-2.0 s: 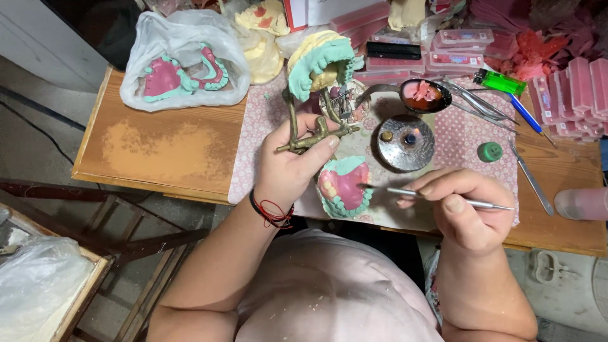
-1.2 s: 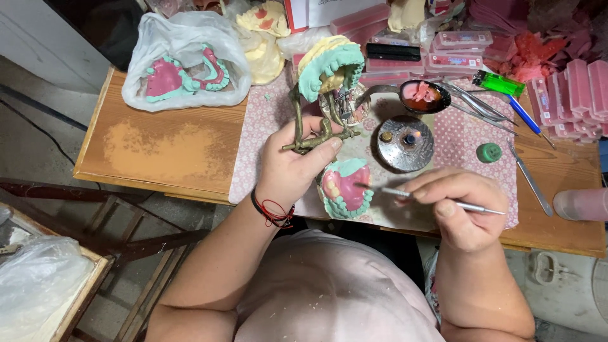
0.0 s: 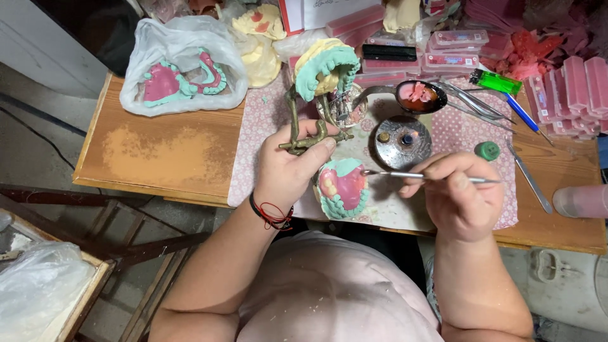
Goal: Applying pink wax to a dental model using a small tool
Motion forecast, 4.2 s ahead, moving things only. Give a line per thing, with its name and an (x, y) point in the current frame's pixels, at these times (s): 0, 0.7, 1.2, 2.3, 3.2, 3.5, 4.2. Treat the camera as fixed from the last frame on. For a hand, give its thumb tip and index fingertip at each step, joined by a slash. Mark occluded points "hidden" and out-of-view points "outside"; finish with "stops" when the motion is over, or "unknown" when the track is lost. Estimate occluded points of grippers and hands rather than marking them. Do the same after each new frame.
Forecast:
thin metal wax spatula: (430, 176) (423, 184) (425, 187) (427, 192) (424, 199) (483, 132) (430, 188)
right hand: (451, 178)/(432, 175) (434, 193)/(414, 186) (441, 195)/(420, 188) (445, 203)/(425, 192) (436, 212)/(413, 196) (501, 125)/(480, 126) (453, 190)/(430, 184)

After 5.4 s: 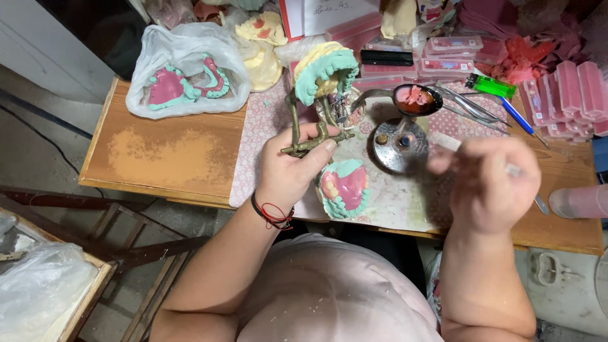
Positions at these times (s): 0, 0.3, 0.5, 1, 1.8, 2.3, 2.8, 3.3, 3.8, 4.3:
brass articulator with green dental models: (322, 138) (321, 138) (322, 137) (320, 136) (320, 136) (316, 133) stops
thin metal wax spatula: (463, 148) (474, 130) (475, 132) (419, 193) (418, 215) (477, 134) (468, 151) (425, 195) (424, 197) (409, 198)
left hand: (331, 145)/(335, 132) (330, 143)/(334, 128) (330, 143)/(333, 128) (330, 141)/(332, 126) (329, 142)/(331, 126) (327, 138)/(329, 121) (326, 136)/(326, 118) stops
right hand: (484, 159)/(465, 153) (490, 123)/(472, 124) (488, 124)/(470, 124) (444, 194)/(425, 192) (429, 224)/(410, 215) (494, 131)/(476, 127) (487, 150)/(468, 147) (437, 204)/(417, 198) (436, 207)/(417, 200) (419, 215)/(395, 200)

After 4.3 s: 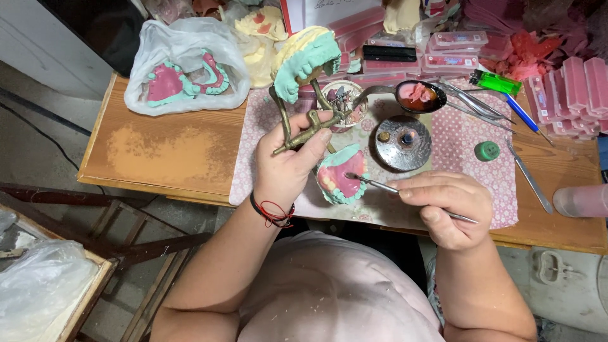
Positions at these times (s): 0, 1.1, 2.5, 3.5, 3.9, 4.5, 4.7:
thin metal wax spatula: (412, 198) (478, 133) (414, 216) (486, 132) (480, 136) (416, 186) (410, 189)
left hand: (330, 133)/(326, 115) (321, 129)/(319, 109) stops
right hand: (422, 215)/(398, 199) (490, 129)/(474, 128) (424, 231)/(406, 220) (507, 128)/(486, 126) (501, 133)/(482, 132) (431, 196)/(412, 187) (423, 202)/(405, 189)

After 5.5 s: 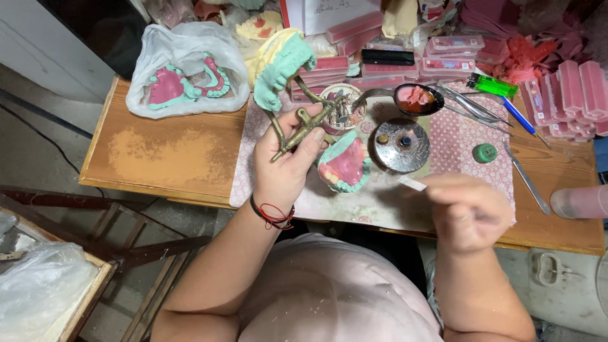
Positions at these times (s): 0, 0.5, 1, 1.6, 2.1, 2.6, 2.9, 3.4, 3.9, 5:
thin metal wax spatula: (427, 191) (473, 134) (416, 195) (415, 206) (477, 137) (483, 145) (419, 188) (415, 200) (418, 201) (424, 188)
right hand: (454, 203)/(431, 191) (492, 131)/(473, 129) (437, 207)/(413, 197) (431, 222)/(413, 209) (500, 137)/(475, 132) (506, 145)/(482, 142) (449, 196)/(423, 191) (432, 217)/(413, 204) (434, 218)/(417, 206) (442, 202)/(421, 190)

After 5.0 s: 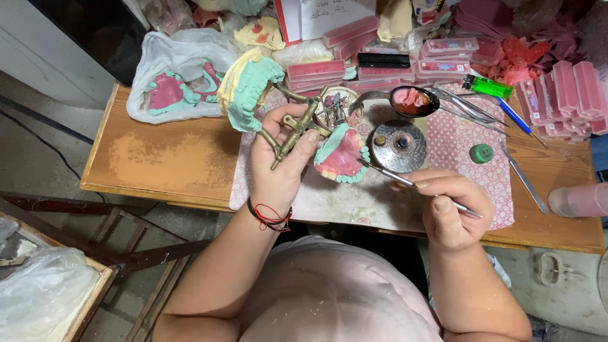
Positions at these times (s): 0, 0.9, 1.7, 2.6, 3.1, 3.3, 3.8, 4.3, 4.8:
brass articulator with green dental models: (299, 127) (307, 128) (297, 156) stops
thin metal wax spatula: (421, 188) (470, 133) (422, 178) (412, 192) (409, 192) (458, 150) (469, 137) (408, 197) (398, 204)
left hand: (315, 132)/(303, 109) (305, 150)/(302, 113) (304, 164)/(306, 145) (299, 160)/(296, 140) (305, 169)/(292, 141) (306, 173)/(290, 142) (315, 171)/(304, 140) (307, 173)/(303, 140) (307, 178)/(294, 138)
right hand: (438, 201)/(418, 190) (492, 128)/(467, 126) (450, 186)/(419, 182) (428, 208)/(410, 196) (427, 210)/(406, 195) (482, 167)/(459, 155) (489, 132)/(468, 133) (428, 208)/(407, 199) (410, 219)/(393, 204)

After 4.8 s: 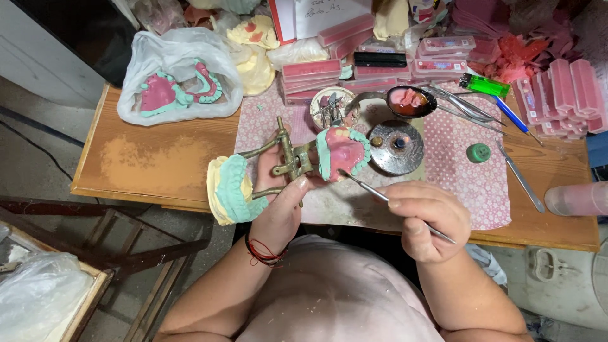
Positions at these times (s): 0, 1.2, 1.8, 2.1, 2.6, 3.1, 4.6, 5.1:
thin metal wax spatula: (397, 206) (393, 209) (405, 206) (470, 137) (470, 138) (419, 180) (472, 130) (416, 180)
left hand: (304, 180)/(290, 139) (306, 177)/(297, 141) (308, 179)/(288, 136) (310, 174)/(298, 140) (318, 174)/(323, 157) (310, 180)/(295, 135) (317, 181)/(304, 140) (310, 181)/(297, 135)
right hand: (410, 221)/(392, 206) (404, 227)/(384, 207) (416, 221)/(398, 205) (492, 136)/(471, 135) (495, 133)/(472, 134) (436, 189)/(414, 184) (495, 125)/(475, 128) (436, 187)/(416, 183)

